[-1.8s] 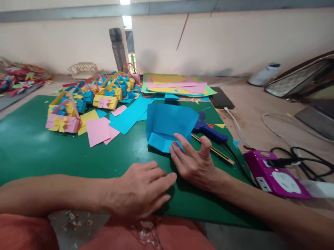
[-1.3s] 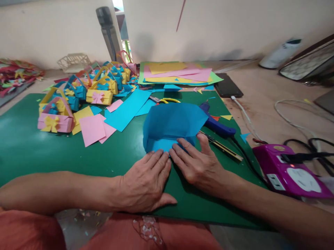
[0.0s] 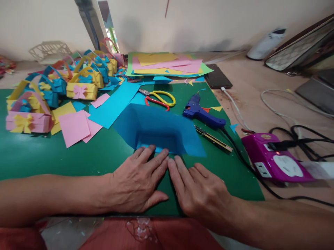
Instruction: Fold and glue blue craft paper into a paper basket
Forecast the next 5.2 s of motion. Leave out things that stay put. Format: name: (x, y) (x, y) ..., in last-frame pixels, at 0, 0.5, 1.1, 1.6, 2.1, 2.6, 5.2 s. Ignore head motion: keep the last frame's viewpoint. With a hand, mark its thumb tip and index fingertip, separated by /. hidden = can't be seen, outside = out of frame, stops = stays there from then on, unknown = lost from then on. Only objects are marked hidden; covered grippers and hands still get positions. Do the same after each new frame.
folded blue craft paper: (159, 132) (157, 129) (163, 128) (171, 130) (164, 127) (176, 134) (171, 129)
left hand: (168, 199)/(169, 159) (172, 195)/(176, 163) (170, 201)/(172, 166) (170, 200)/(172, 162) (148, 170)/(140, 144) (144, 169)/(132, 160) (148, 173)/(139, 154)
right hand: (180, 176)/(168, 160) (173, 188)/(162, 172) (178, 171)/(163, 156) (182, 163)/(166, 152) (169, 162)/(158, 152) (156, 161)/(154, 160) (150, 151)/(149, 152)

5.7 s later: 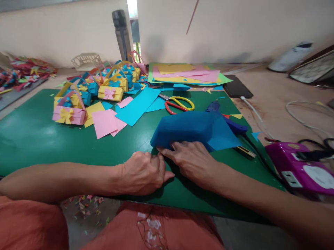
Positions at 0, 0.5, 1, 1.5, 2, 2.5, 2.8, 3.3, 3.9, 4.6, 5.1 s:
folded blue craft paper: (194, 132) (191, 131) (190, 129) (189, 129) (191, 132) (193, 129) (190, 129) (189, 129) (188, 130) (181, 131) (178, 131)
left hand: (173, 175)/(160, 162) (172, 173)/(160, 159) (172, 169)/(156, 158) (171, 169)/(156, 158) (169, 169)/(157, 158) (168, 168)/(158, 155) (168, 166)/(158, 155) (171, 174)/(163, 160) (171, 168)/(169, 156) (183, 166)/(181, 150) (191, 168)/(190, 151)
right hand: (170, 156)/(161, 151) (171, 155)/(162, 151) (170, 148)/(168, 147) (175, 150)/(173, 149) (174, 156)/(170, 150) (172, 156)/(165, 151) (169, 152)/(169, 151) (171, 153)/(169, 152) (181, 156)/(175, 146) (195, 164)/(185, 150) (204, 170)/(191, 155)

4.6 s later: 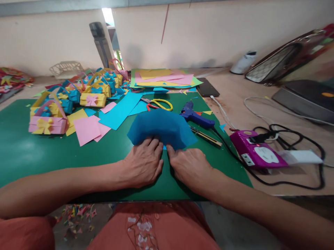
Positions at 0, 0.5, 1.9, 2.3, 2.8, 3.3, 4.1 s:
dark blue hot glue gun: (193, 115) (193, 115) (193, 115) (193, 115) (193, 115) (190, 114) (218, 106)
left hand: (164, 160)/(162, 147) (170, 161)/(170, 146) (177, 167)/(172, 148) (174, 172)/(174, 150) (173, 173)/(176, 153) (162, 166)/(157, 157) (160, 150)/(166, 133)
right hand: (175, 158)/(167, 146) (182, 162)/(171, 150) (183, 163)/(172, 156) (182, 163)/(173, 159) (195, 163)/(181, 157) (199, 120)/(196, 116) (194, 120)/(201, 127)

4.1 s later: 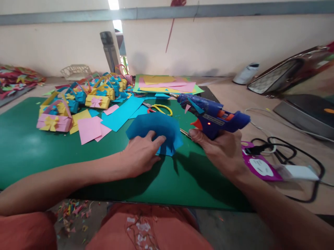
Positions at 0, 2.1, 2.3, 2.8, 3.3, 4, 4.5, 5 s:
dark blue hot glue gun: (211, 116) (157, 133) (156, 132) (151, 130) (151, 131) (153, 131) (156, 133) (177, 139)
left hand: (156, 154)/(164, 138) (157, 161)/(163, 151) (158, 162)/(163, 152) (156, 159)/(160, 151) (156, 160)/(158, 155) (155, 160)/(157, 156) (156, 160)/(157, 156) (157, 161)/(158, 153)
right hand: (188, 127)/(195, 135) (152, 147)/(163, 148) (152, 146)/(163, 149) (151, 145)/(158, 147) (150, 146)/(159, 148) (151, 147)/(160, 147) (155, 148)/(165, 148) (173, 156)/(182, 153)

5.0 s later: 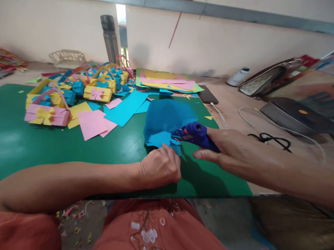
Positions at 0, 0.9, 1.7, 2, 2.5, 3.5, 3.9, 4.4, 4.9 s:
dark blue hot glue gun: (194, 135) (193, 138) (183, 134) (170, 131) (170, 130) (192, 118) (199, 113) (196, 122) (196, 122)
left hand: (172, 157)/(170, 149) (170, 156)/(171, 148) (170, 158)/(169, 153) (167, 157)/(167, 154) (170, 157)/(169, 152) (168, 157)/(168, 152) (162, 147)/(164, 150) (163, 142)/(169, 138) (159, 139)/(168, 131)
right hand: (192, 151)/(198, 149) (193, 153)/(202, 153) (183, 148)/(194, 150) (172, 146)/(179, 147) (171, 144)/(184, 146) unknown

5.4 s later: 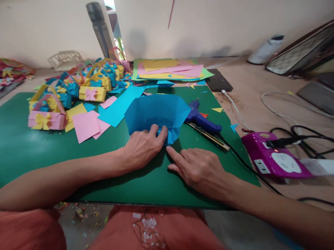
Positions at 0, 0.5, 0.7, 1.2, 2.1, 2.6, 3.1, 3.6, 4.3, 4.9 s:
folded blue craft paper: (157, 118) (155, 123) (154, 124) (156, 122) (162, 127) (156, 125) (156, 125) (156, 128) (157, 127) (156, 125)
left hand: (156, 137)/(164, 128) (155, 138)/(164, 128) (155, 137)/(160, 131) (156, 137)/(160, 134) (160, 179)/(151, 148) (166, 177)/(155, 143) (168, 171)/(160, 141) (167, 171)/(160, 143) (171, 162)/(157, 145) (173, 161)/(159, 142)
right hand: (169, 163)/(167, 148) (183, 150)/(172, 144) (181, 150)/(174, 148) (179, 152)/(167, 146) (183, 150)/(167, 145) (167, 156)/(166, 143) (164, 152)/(170, 144) (164, 152)/(171, 145) (165, 150)/(172, 148) (167, 151)/(169, 141)

